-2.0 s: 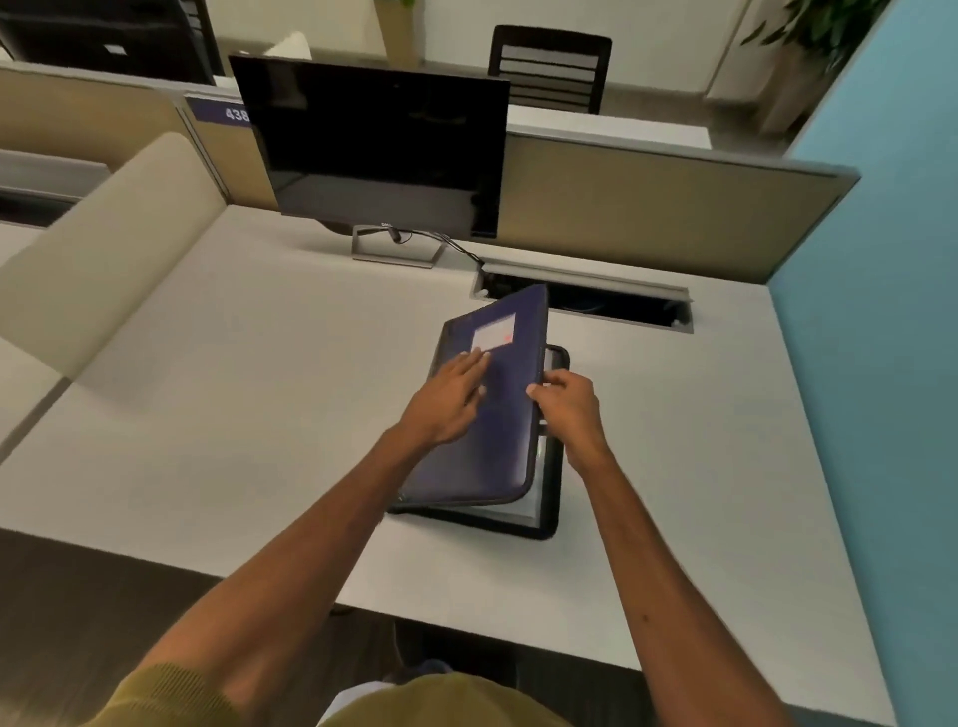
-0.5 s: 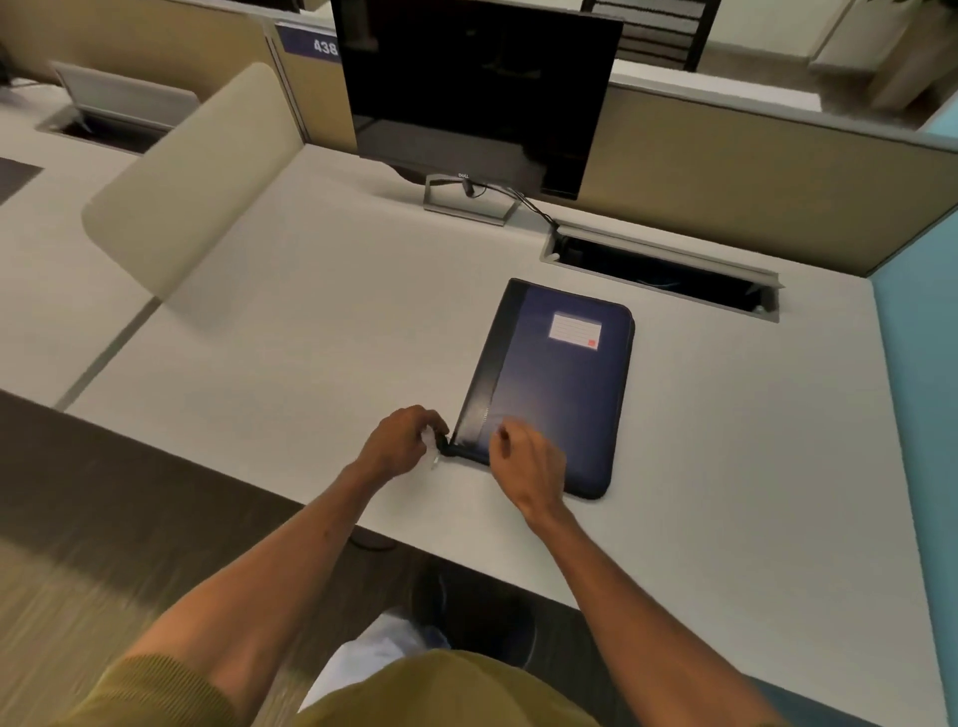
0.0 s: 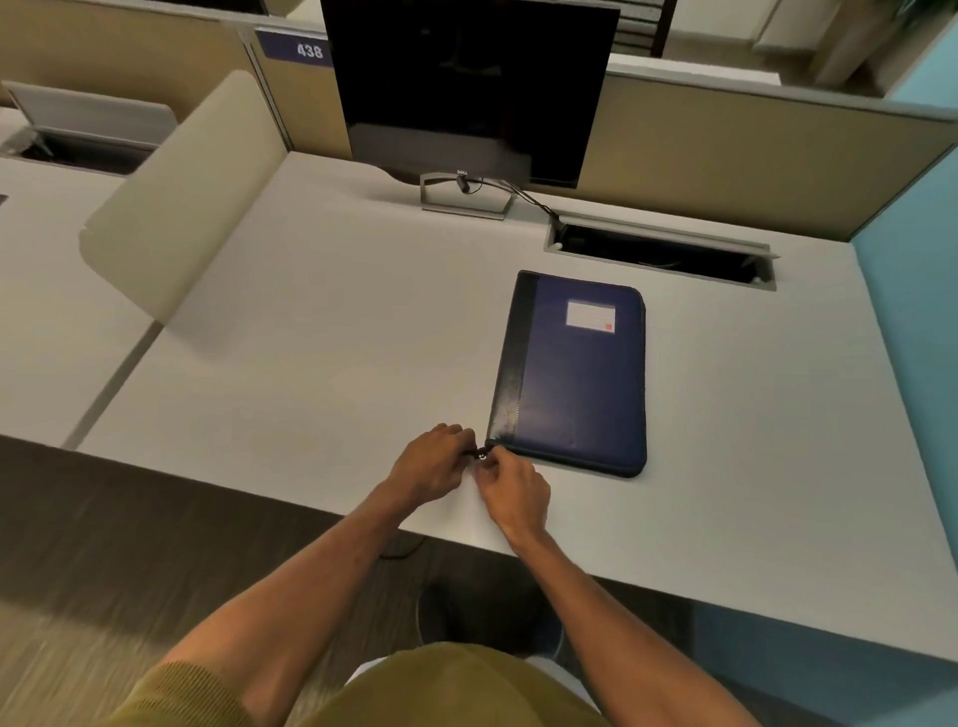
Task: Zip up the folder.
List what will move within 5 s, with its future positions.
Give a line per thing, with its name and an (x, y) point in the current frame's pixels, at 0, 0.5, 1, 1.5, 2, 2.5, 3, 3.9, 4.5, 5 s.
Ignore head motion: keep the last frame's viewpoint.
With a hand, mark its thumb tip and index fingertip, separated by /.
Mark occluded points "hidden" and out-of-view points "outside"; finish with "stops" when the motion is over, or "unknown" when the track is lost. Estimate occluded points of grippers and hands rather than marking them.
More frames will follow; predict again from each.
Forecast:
navy blue zip folder: (573, 370) (571, 371) (569, 371) (579, 372) (580, 371) (572, 372) (564, 371) (533, 373) (539, 372) (544, 361)
left hand: (468, 452)/(467, 450) (472, 450)/(471, 445) (466, 440)/(463, 436) (522, 461)/(533, 406) (488, 454)/(523, 408) (476, 448)/(513, 407) (457, 442)/(498, 400) (486, 434)/(471, 451) (500, 435)/(484, 452) (504, 427)/(491, 445)
right hand: (478, 461)/(487, 460) (482, 461)/(487, 459) (505, 451)/(510, 457) (528, 462)/(538, 459) (544, 461)/(551, 463) (595, 477)/(596, 485) (611, 485)/(611, 494) (523, 485)/(526, 487) (547, 461)/(549, 460) (540, 467)/(541, 467)

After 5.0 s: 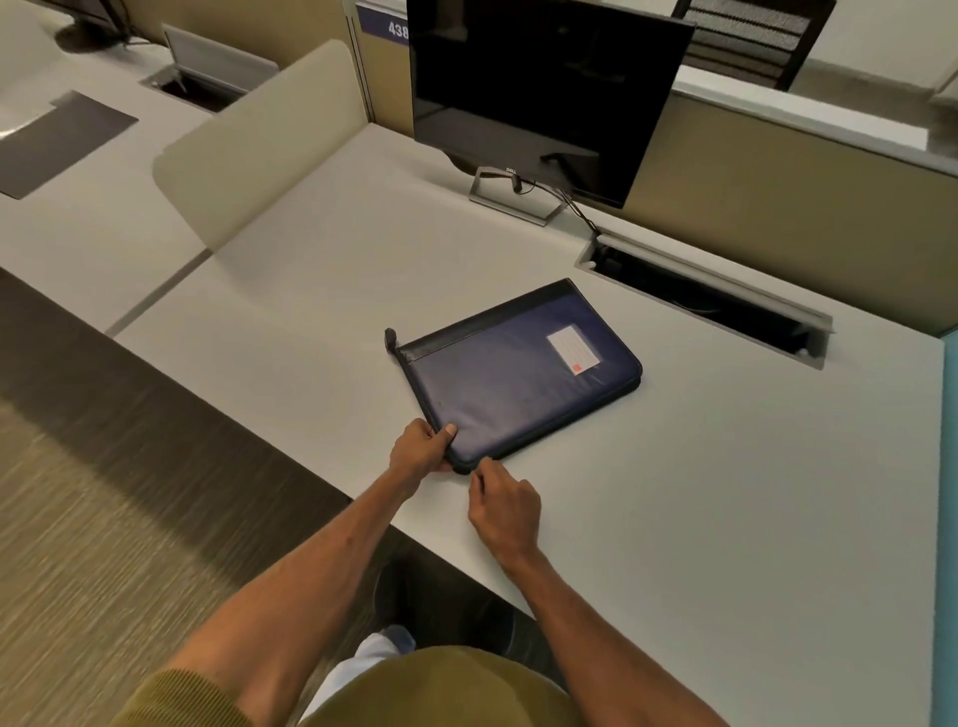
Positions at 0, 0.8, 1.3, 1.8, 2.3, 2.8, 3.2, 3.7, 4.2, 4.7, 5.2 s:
navy blue zip folder: (515, 372) (511, 374) (512, 377) (509, 375) (502, 368) (507, 371) (509, 380) (510, 391) stops
left hand: (457, 424)/(440, 438) (438, 422)/(422, 431) (423, 402)/(395, 398) (523, 374)/(508, 342) (613, 426)/(635, 379) (623, 371)/(628, 328) (593, 319)/(595, 305) (580, 320)/(585, 289) (574, 316)/(582, 298) (573, 320)/(581, 298) (525, 335)/(520, 313)
right hand: (476, 473)/(481, 474) (608, 418)/(610, 428) (640, 418)/(640, 426) (636, 413)/(638, 421) (637, 407)/(642, 415) (646, 390)/(646, 396) (645, 377)/(644, 385) (620, 327)/(620, 335) (608, 302)/(607, 308) (611, 300)/(609, 296) (643, 347)/(643, 376)

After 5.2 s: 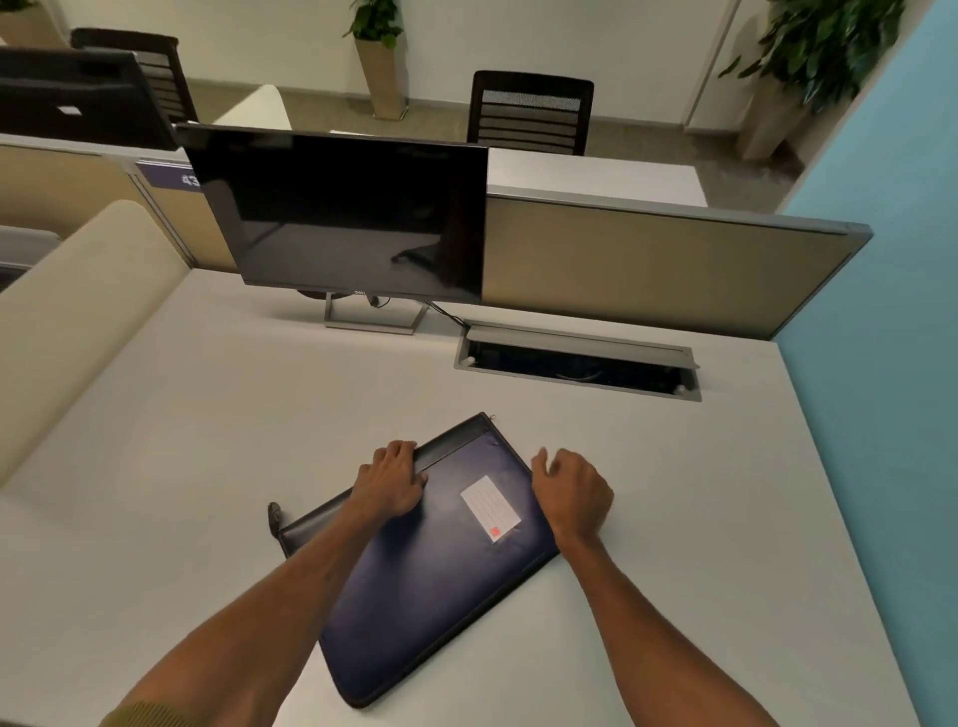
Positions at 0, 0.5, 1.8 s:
navy blue zip folder: (422, 549) (429, 546) (495, 558)
left hand: (424, 472)/(413, 445) (406, 502)/(394, 476) (473, 491)/(457, 428)
right hand: (546, 452)/(556, 477) (526, 530)/(535, 565) (558, 501)/(587, 459)

